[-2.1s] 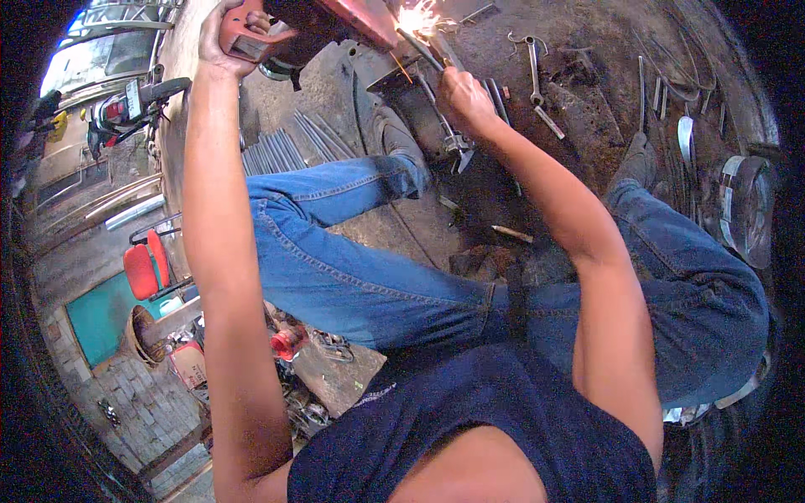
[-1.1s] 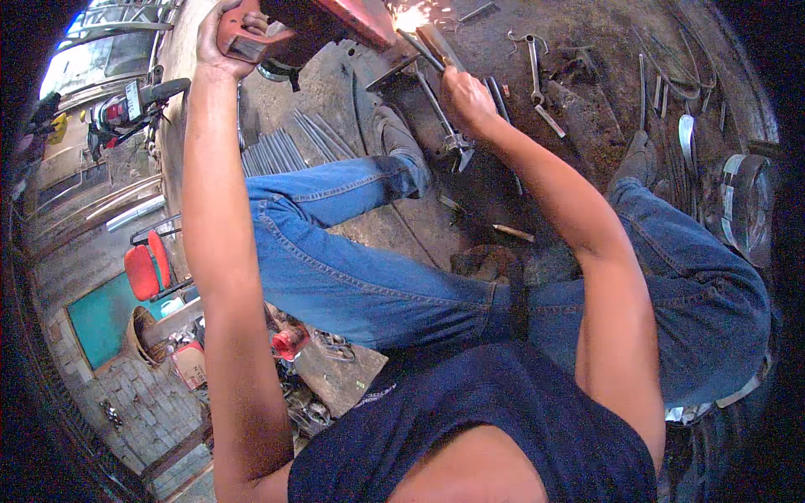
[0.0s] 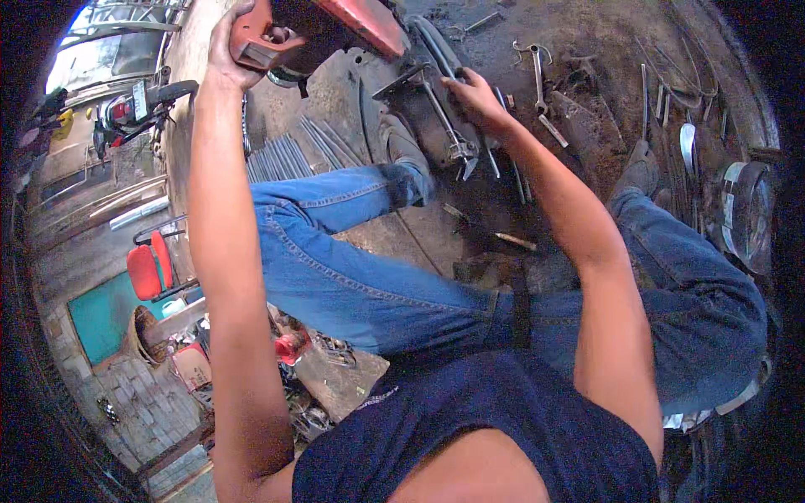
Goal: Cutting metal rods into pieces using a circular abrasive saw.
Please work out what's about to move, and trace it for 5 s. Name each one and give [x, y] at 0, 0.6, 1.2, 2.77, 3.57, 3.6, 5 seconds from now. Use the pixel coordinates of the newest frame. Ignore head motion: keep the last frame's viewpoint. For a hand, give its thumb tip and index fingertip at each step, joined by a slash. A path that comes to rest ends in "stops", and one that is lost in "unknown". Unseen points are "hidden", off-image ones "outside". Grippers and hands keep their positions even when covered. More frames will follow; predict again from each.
right hand: [446, 76]/[447, 79] [455, 73]/[452, 88] [444, 75]/[454, 87] [455, 89]/[459, 86] [458, 89]/[460, 85] [457, 90]/[459, 85] [459, 69]/[456, 79]

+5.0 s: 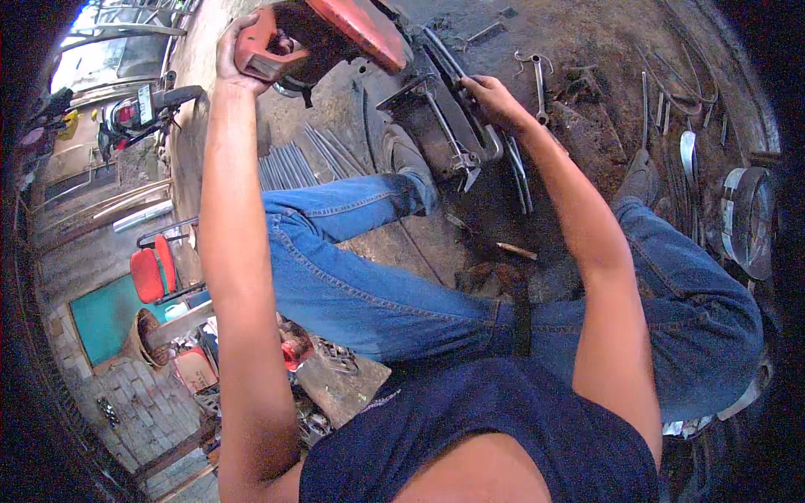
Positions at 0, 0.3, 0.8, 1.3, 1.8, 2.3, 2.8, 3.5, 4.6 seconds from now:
short steel rod: [467, 83] [463, 86] [447, 86] [449, 86] [452, 87] [453, 87] [454, 86] [455, 88] [462, 83]
right hand: [461, 81]/[459, 90] [456, 82]/[459, 91] [440, 82]/[453, 96] [447, 93]/[451, 100] [455, 94]/[458, 95] [461, 98]/[463, 97] [460, 98]/[464, 95] [464, 102]/[463, 91] [457, 80]/[452, 85]

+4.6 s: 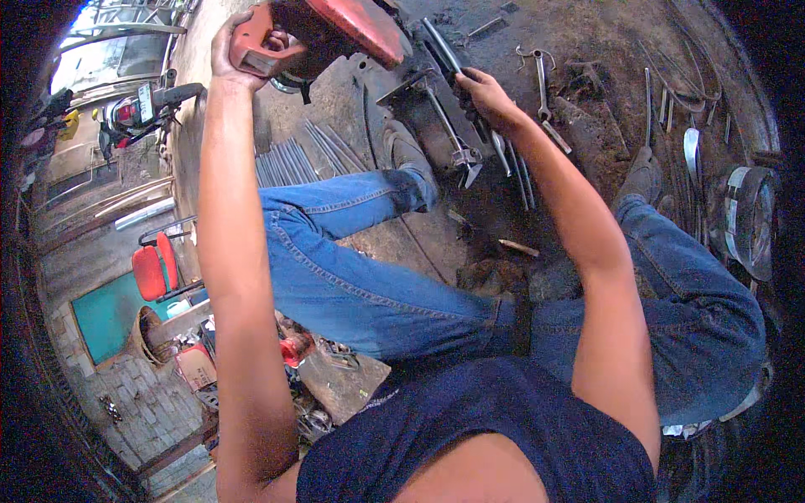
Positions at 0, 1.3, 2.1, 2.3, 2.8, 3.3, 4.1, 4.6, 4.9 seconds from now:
right hand: [457, 75]/[453, 80] [458, 93]/[462, 92] [461, 90]/[466, 92] [462, 90]/[467, 91] [464, 98]/[468, 96] [470, 76]/[465, 77] [451, 79]/[461, 92] [454, 87]/[462, 92] [459, 92]/[462, 90]

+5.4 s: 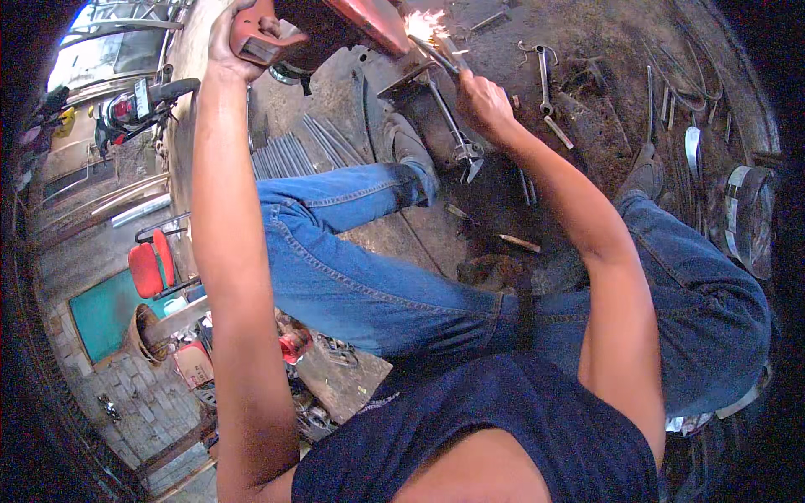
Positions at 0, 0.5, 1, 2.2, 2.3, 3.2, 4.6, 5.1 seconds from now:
short steel rod: [459, 75] [459, 76] [459, 74] [446, 75] [446, 75] [468, 91] [458, 69] [456, 74]
left hand: outside [248, 1]/[266, 2] outside/[254, 3] outside outside outside [236, 2]/outside outside
right hand: [467, 89]/[469, 81] [468, 93]/[466, 76] [469, 90]/[466, 77] [442, 81]/[451, 86] [442, 80]/[452, 87] [451, 96]/[462, 104] [458, 72]/[463, 74] [461, 85]/[463, 80]

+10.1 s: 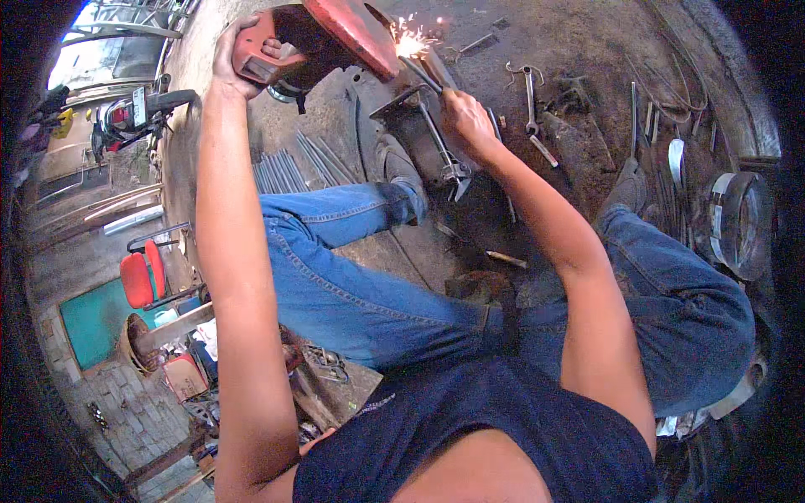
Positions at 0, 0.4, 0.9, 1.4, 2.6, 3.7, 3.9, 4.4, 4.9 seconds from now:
red abrasive chop saw: [326, 44] [326, 44] [327, 41] [327, 41] [327, 40] [327, 41] [326, 43] [317, 46] [300, 49]
short steel rod: [444, 94] [446, 93] [445, 91] [445, 90] [436, 97] [439, 97] [439, 96] [443, 97] [499, 46]
left hand: [254, 19]/[275, 23] [254, 18]/[274, 23] [254, 20]/[275, 26] [253, 19]/[273, 23] [254, 20]/[271, 24] [252, 20]/[271, 24] [252, 19]/[270, 23] [248, 19]/[270, 20] outside
right hand: [449, 108]/[450, 103] [452, 110]/[448, 94] [456, 110]/[448, 89] [458, 109]/[448, 88] [434, 100]/[439, 104] [440, 104]/[444, 105] [442, 108]/[443, 101] [445, 113]/[447, 102] [489, 42]/[491, 40]

